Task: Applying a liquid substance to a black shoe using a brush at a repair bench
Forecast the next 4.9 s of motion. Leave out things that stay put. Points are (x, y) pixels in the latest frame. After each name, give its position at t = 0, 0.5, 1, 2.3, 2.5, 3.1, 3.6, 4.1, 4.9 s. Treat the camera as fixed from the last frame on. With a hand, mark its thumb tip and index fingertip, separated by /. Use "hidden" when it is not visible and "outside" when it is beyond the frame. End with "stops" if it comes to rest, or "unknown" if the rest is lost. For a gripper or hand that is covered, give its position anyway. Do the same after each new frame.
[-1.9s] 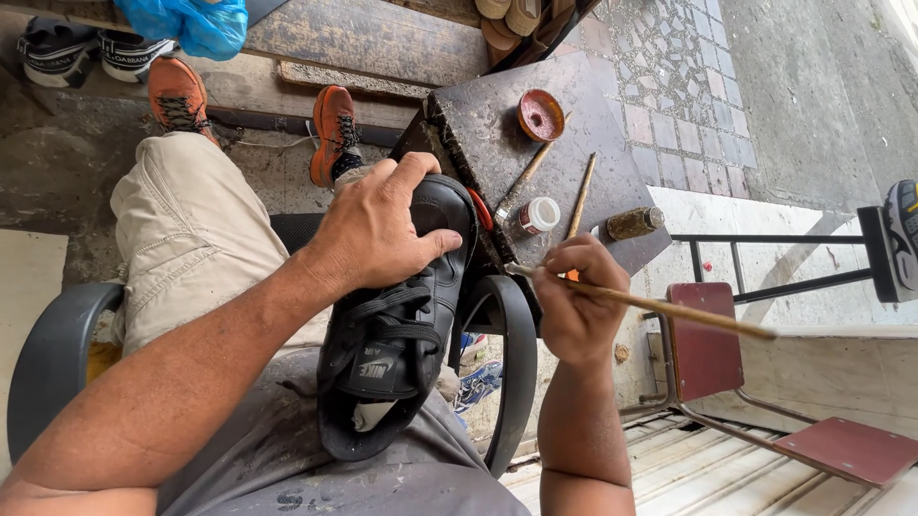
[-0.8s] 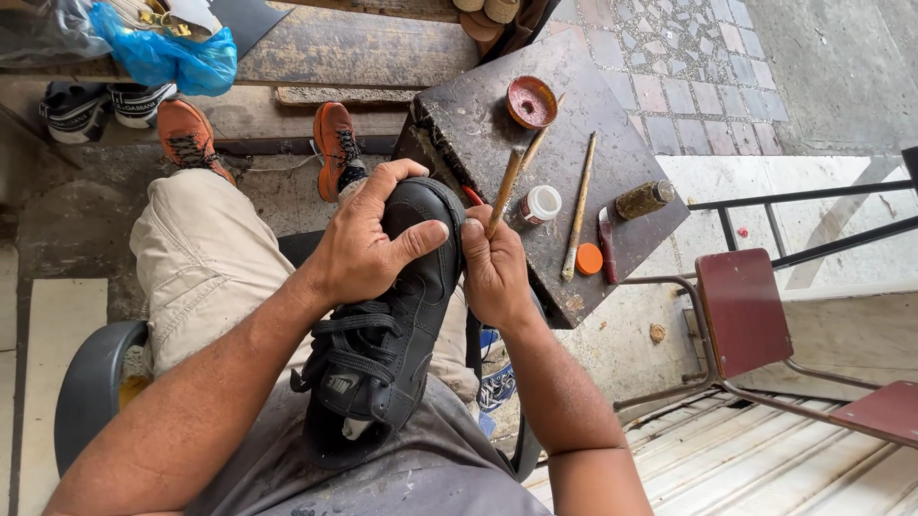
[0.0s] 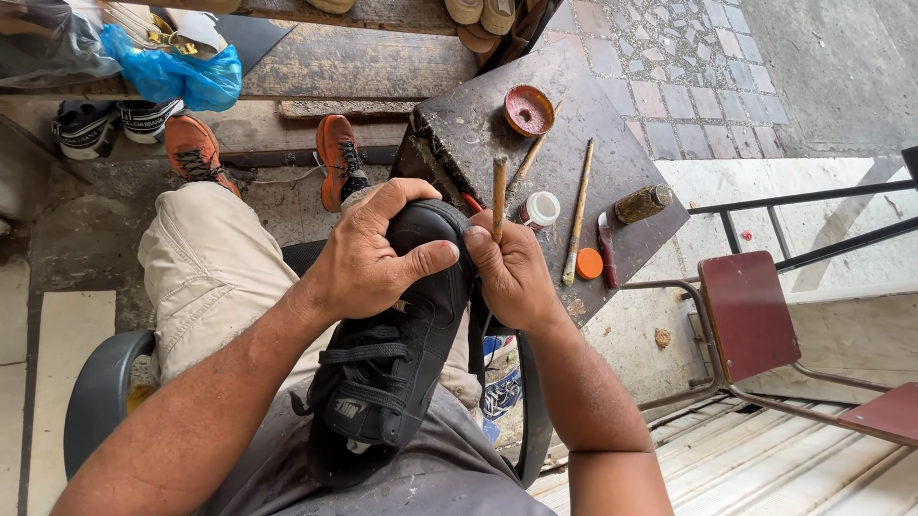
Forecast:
black Nike sneaker: (393, 338) (401, 345) (405, 345) (413, 348) (413, 349) (413, 350) (405, 343) (394, 336) (379, 333)
wooden-handled brush: (498, 215) (496, 201) (493, 195) (481, 193) (480, 193) (496, 196) (499, 201) (491, 209) (479, 225)
left hand: (454, 240)/(440, 191) (470, 254)/(456, 204) (481, 258)/(468, 204) (485, 264)/(467, 209) (485, 265)/(466, 210) (482, 260)/(463, 210) (467, 248)/(443, 202) (446, 236)/(422, 196) (414, 226)/(396, 198)
right hand: (472, 227)/(472, 256) (478, 230)/(486, 264) (478, 217)/(495, 254) (468, 215)/(491, 248) (466, 219)/(489, 250) (474, 221)/(479, 247) (465, 224)/(452, 237) (456, 230)/(430, 221) (445, 254)/(427, 221)

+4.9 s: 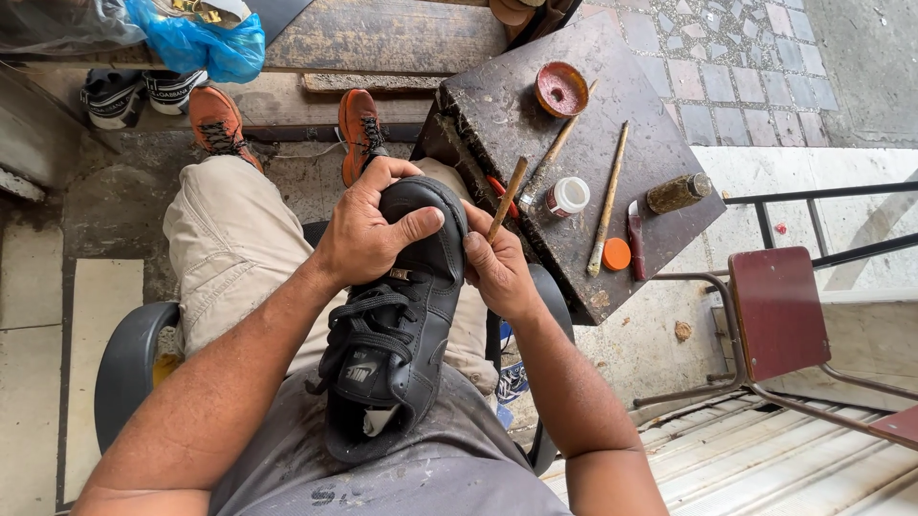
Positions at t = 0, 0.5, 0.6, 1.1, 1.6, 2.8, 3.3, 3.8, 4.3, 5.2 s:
black Nike sneaker: (397, 317) (391, 314) (392, 315) (399, 318) (394, 314) (390, 310) (397, 317) (405, 328) (411, 335) (412, 334)
wooden-handled brush: (505, 209) (499, 212) (502, 209) (500, 189) (499, 184) (504, 206) (499, 209) (513, 209) (521, 204) (503, 184)
left hand: (437, 208)/(419, 178) (430, 204)/(411, 171) (433, 207)/(416, 172) (451, 214)/(435, 175) (449, 214)/(433, 169) (442, 228)/(414, 163) (451, 242)/(424, 175) (476, 261)/(447, 185) (489, 273)/(461, 194) (494, 276)/(464, 196)
right hand: (467, 238)/(449, 203) (460, 236)/(439, 211) (464, 227)/(439, 218) (468, 204)/(470, 236) (466, 199)/(476, 236) (463, 225)/(452, 231) (467, 219)/(467, 247) (481, 219)/(489, 260) (488, 213)/(506, 255) (487, 203)/(509, 243)

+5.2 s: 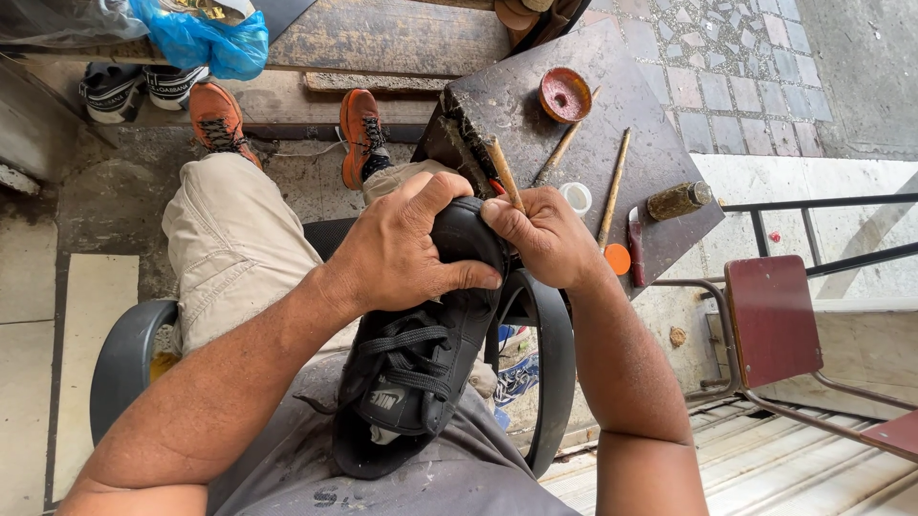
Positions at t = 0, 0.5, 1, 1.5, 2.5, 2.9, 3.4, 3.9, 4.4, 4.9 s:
black Nike sneaker: (416, 335) (414, 333) (396, 319) (370, 316) (372, 305) (375, 302) (375, 299) (388, 306) stops
wooden-handled brush: (509, 186) (511, 185) (495, 200) (457, 220) (450, 259) (456, 254) (456, 251) (472, 260) (482, 262) (462, 252)
left hand: (499, 279)/(471, 197) (495, 272)/(463, 192) (446, 244)/(414, 181) (407, 229)/(380, 181) (410, 280)/(358, 168) (399, 269)/(353, 169) (400, 264)/(354, 168) (416, 272)/(375, 171) (420, 272)/(375, 172) (425, 268)/(370, 172)
right hand: (492, 205)/(514, 246) (483, 204)/(497, 243) (468, 222)/(462, 254) (429, 247)/(411, 243) (415, 291)/(406, 258) (417, 294)/(408, 252) (430, 288)/(422, 260) (448, 290)/(442, 283) (462, 271)/(444, 275) (447, 271)/(435, 280)

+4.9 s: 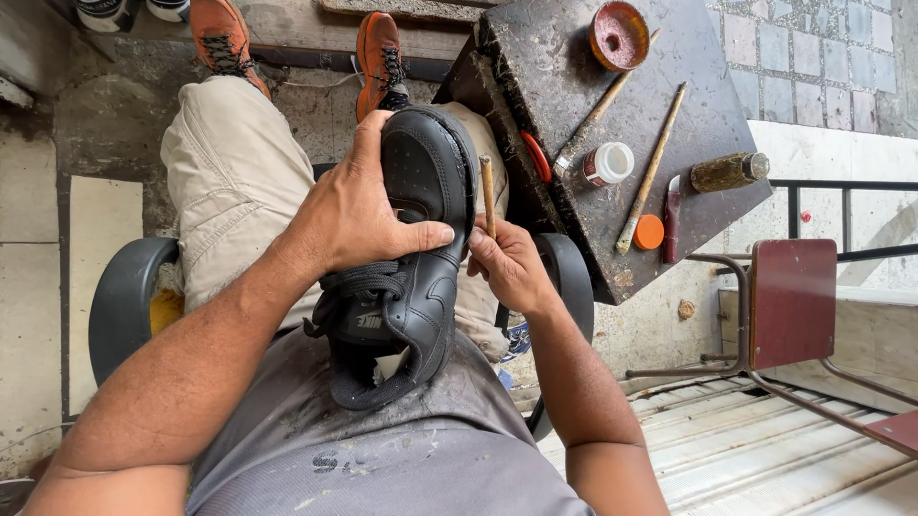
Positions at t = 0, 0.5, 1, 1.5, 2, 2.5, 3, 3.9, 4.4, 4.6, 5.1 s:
wooden-handled brush: (489, 212) (477, 210) (478, 217) (464, 218) (460, 214) (479, 195) (484, 191) (485, 202) (475, 201) (473, 201) (466, 190)
left hand: (453, 231)/(397, 113) (446, 228)/(384, 115) (450, 229)/(388, 107) (446, 225)/(383, 100) (448, 243)/(399, 94) (450, 238)/(403, 93) (439, 227)/(404, 105) (446, 197)/(412, 112) (453, 173)/(431, 98) (447, 177)/(433, 110) (441, 176)/(438, 116)
right hand: (471, 231)/(457, 239) (457, 231)/(454, 254) (457, 243)/(447, 250) (449, 247)/(453, 258) (449, 252)/(480, 256) (444, 249)/(474, 239) (439, 243)/(457, 230) (442, 251)/(442, 228) (441, 243)/(441, 230) (436, 240)/(439, 233) (435, 244)/(434, 220)

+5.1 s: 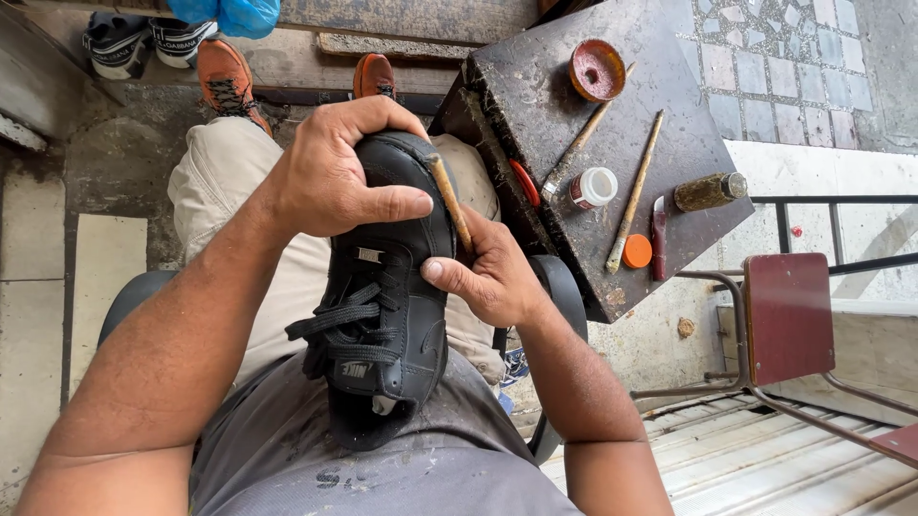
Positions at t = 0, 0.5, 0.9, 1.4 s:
black Nike sneaker: (386, 287) (404, 273) (418, 280) (420, 292)
wooden-handled brush: (453, 212) (455, 231) (459, 240) (457, 244)
left hand: (429, 200)/(425, 146) (454, 236)/(430, 187) (457, 256)/(433, 208) (469, 275)/(465, 219)
right hand: (424, 263)/(424, 241) (427, 267)/(455, 236) (428, 277)/(441, 220) (427, 282)/(440, 228)

